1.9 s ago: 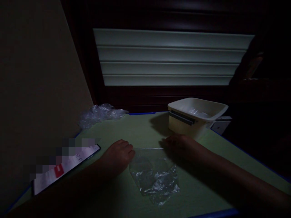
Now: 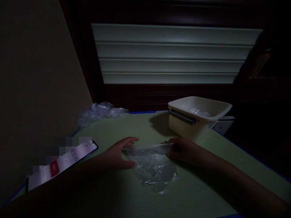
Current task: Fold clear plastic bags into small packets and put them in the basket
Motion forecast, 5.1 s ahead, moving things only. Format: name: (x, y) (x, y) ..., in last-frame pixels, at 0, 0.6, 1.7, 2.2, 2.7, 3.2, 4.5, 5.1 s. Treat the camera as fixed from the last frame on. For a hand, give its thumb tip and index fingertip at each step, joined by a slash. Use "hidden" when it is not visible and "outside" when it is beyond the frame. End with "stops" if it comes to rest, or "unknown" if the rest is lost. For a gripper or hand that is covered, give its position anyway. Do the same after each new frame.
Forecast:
clear plastic bag: (153, 166) (153, 165) (154, 166) (151, 167) (147, 168) (149, 166) (157, 162) (145, 158)
left hand: (135, 164)/(137, 143) (135, 162)/(134, 150) (134, 158)/(136, 158) (132, 157)/(134, 162) (132, 158)/(135, 164) (129, 178)/(145, 170) (144, 189)/(145, 173) (140, 192)/(149, 181)

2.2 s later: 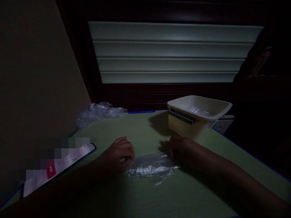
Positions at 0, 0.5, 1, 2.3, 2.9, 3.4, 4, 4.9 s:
clear plastic bag: (151, 167) (146, 168) (148, 167) (156, 162) (144, 159) (144, 157) (145, 153) (144, 148)
left hand: (131, 158)/(133, 162) (131, 158)/(134, 164) (128, 179)/(144, 171) (143, 190)/(144, 173) (138, 193)/(148, 182) (128, 167)/(141, 167) (137, 160)/(141, 162) (137, 153)/(134, 158)

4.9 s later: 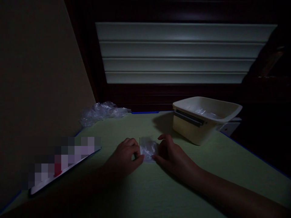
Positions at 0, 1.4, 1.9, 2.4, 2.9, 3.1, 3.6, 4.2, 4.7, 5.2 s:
clear plastic bag: (149, 150) (150, 150) (149, 152) (148, 156) (145, 165) (145, 166) (148, 168) (151, 170) (151, 157) (151, 161)
left hand: (141, 154)/(138, 159) (141, 166)/(150, 154) (141, 155)/(146, 154) (142, 151)/(144, 146) (141, 154)/(144, 148) (142, 156)/(134, 159) (145, 160)/(135, 164) (143, 153)/(137, 159) (148, 160)/(146, 159) (147, 158)/(146, 161)
right hand: (156, 156)/(156, 142) (159, 160)/(157, 162) (156, 167)/(154, 159) (157, 158)/(153, 149) (154, 170)/(152, 173) (154, 172)/(153, 176) (155, 162)/(152, 159) (152, 163)/(157, 169) (155, 156)/(159, 161) (154, 156)/(153, 149)

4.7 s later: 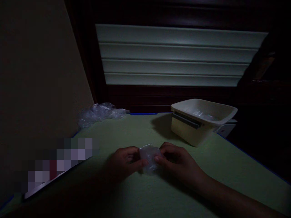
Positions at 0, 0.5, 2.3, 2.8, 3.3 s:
clear plastic bag: (150, 159) (149, 163) (205, 100) (194, 111) hidden
left hand: (146, 162)/(145, 160) (146, 159)/(144, 163) (136, 164)/(144, 158) stops
right hand: (154, 158)/(157, 163) (153, 158)/(152, 151) (217, 86)/(215, 93) (195, 107)/(194, 108) (192, 101)/(191, 101)

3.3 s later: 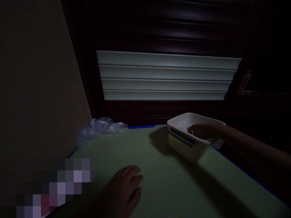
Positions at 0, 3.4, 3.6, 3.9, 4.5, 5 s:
clear plastic bag: hidden (147, 152) (145, 154) (141, 159) (133, 164) (143, 172)
left hand: (137, 189)/(145, 181) (128, 168)/(126, 162) (126, 180)/(131, 179) (136, 185)/(146, 170) (128, 158)/(128, 163) (133, 164)/(131, 169)
right hand: (186, 118)/(185, 117) (158, 147)/(160, 159) unknown

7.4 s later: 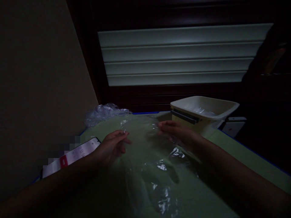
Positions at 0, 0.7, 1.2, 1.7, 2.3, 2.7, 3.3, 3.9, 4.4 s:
clear plastic bag: (152, 159) (160, 164) (157, 161) (157, 161) (155, 157) stops
left hand: (130, 134)/(127, 134) (133, 147)/(137, 137) (138, 157)/(138, 141) (139, 165)/(139, 145) (140, 163)/(137, 145) (135, 153)/(137, 141) (137, 155)/(136, 141) stops
right hand: (158, 126)/(158, 127) (162, 133)/(158, 133) (162, 129)/(157, 125) (147, 150)/(148, 137) (180, 149)/(176, 136) (141, 147)/(144, 135) (190, 167)/(187, 150) (148, 166)/(144, 148) (182, 204)/(163, 173)

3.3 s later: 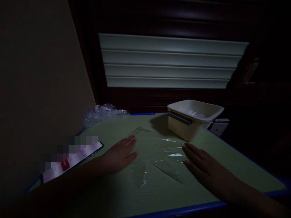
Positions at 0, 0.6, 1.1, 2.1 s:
right hand: (185, 163)/(182, 148) (149, 164)/(144, 148) (180, 194)/(163, 169) (139, 180)/(139, 181)

